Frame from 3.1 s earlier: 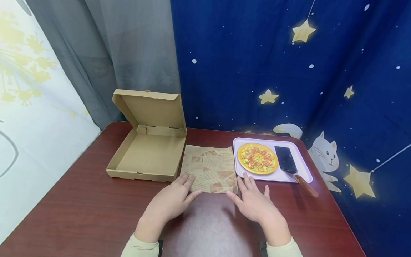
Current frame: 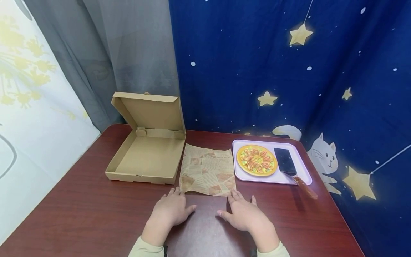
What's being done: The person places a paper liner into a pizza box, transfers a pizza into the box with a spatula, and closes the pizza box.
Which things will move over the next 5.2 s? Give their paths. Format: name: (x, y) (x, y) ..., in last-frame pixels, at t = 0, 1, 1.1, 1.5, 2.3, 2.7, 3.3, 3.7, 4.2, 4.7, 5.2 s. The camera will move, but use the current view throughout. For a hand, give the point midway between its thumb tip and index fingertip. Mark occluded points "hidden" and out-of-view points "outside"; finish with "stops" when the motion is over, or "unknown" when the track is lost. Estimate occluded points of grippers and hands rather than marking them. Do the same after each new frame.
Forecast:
brown printed paper liner: (207, 170) (208, 171) (208, 171) (208, 171) (209, 173) (210, 175) (204, 168) (194, 162) (182, 161) (176, 160) (171, 157)
left hand: (185, 200) (188, 193) (187, 195) (191, 185) (185, 184) (184, 183) (179, 174) (169, 169) (157, 166) (147, 163) (140, 160)

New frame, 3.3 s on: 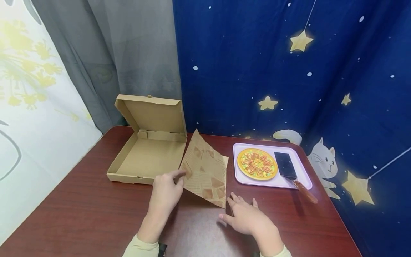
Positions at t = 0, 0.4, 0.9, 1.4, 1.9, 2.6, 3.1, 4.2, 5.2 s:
brown printed paper liner: (205, 170) (191, 165) (179, 164) (174, 163) (168, 161) (159, 157) (154, 157) (156, 160) (155, 163)
left hand: (180, 176) (170, 170) (158, 168) (149, 165) (142, 162) (129, 162) (124, 160) (127, 155) (169, 174)

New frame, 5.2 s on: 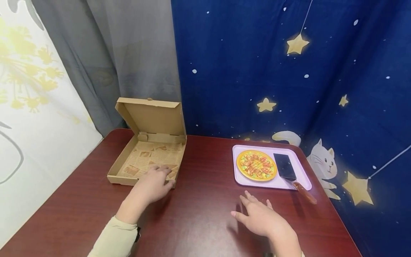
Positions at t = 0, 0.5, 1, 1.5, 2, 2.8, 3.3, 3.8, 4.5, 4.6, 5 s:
brown printed paper liner: (153, 160) (165, 166) stops
cardboard pizza box: (152, 146) (152, 146) (152, 147) (156, 150) (160, 151) (165, 151) stops
left hand: (168, 176) (173, 185) (176, 186) (182, 191) (188, 192) (192, 192) (191, 193) (186, 191) (185, 189) (185, 188) (182, 186)

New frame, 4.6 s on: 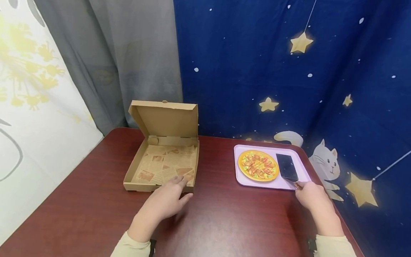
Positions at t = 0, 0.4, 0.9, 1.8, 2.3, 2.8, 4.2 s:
metal spatula with wooden handle: (293, 179) (293, 179) (292, 178) (288, 177) (285, 195) (290, 210) (280, 202)
left hand: (186, 187) (182, 185) (181, 184) (178, 185) (177, 185) (177, 185) (175, 183)
right hand: (295, 186) (294, 186) (295, 184) (297, 187) (296, 211) (300, 227) (290, 213)

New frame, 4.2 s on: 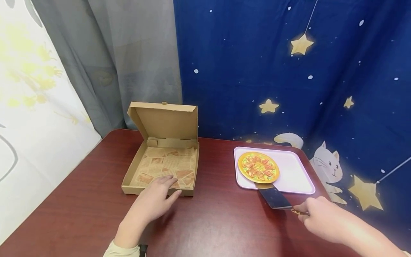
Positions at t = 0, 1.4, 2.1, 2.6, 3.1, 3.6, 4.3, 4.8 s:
small round pizza: (259, 168) (258, 163) (258, 163) (257, 159) (256, 157) (257, 158) (257, 157) (253, 154)
metal spatula with wooden handle: (283, 205) (272, 191) (268, 181) (266, 176) (265, 175) (266, 175) (268, 172) (265, 170)
left hand: (174, 185) (176, 174) (176, 174) stops
right hand: (292, 217) (276, 204) (270, 192) (268, 186) (266, 183) (268, 179) (273, 177) (271, 175)

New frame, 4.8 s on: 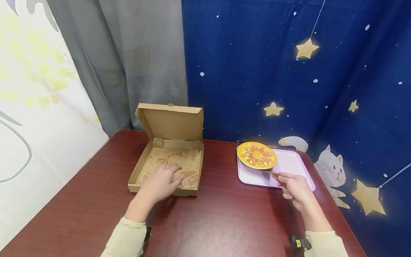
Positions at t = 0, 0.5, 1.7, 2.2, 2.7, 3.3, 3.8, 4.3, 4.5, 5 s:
small round pizza: (257, 156) (255, 150) (246, 155) (239, 156) (225, 157) (207, 156) (204, 154) (202, 154) (200, 153) (196, 152)
metal spatula with wooden handle: (268, 171) (268, 167) (264, 174) (260, 176) (247, 175) (228, 172) (224, 170) (222, 170) (220, 169) (215, 167)
left hand: (178, 172) (178, 172) (179, 172) (172, 169) (163, 166) (155, 167) (152, 166) stops
right hand: (275, 177) (275, 174) (273, 181) (268, 183) (255, 182) (235, 178) (231, 175) (229, 174) (227, 174) (220, 171)

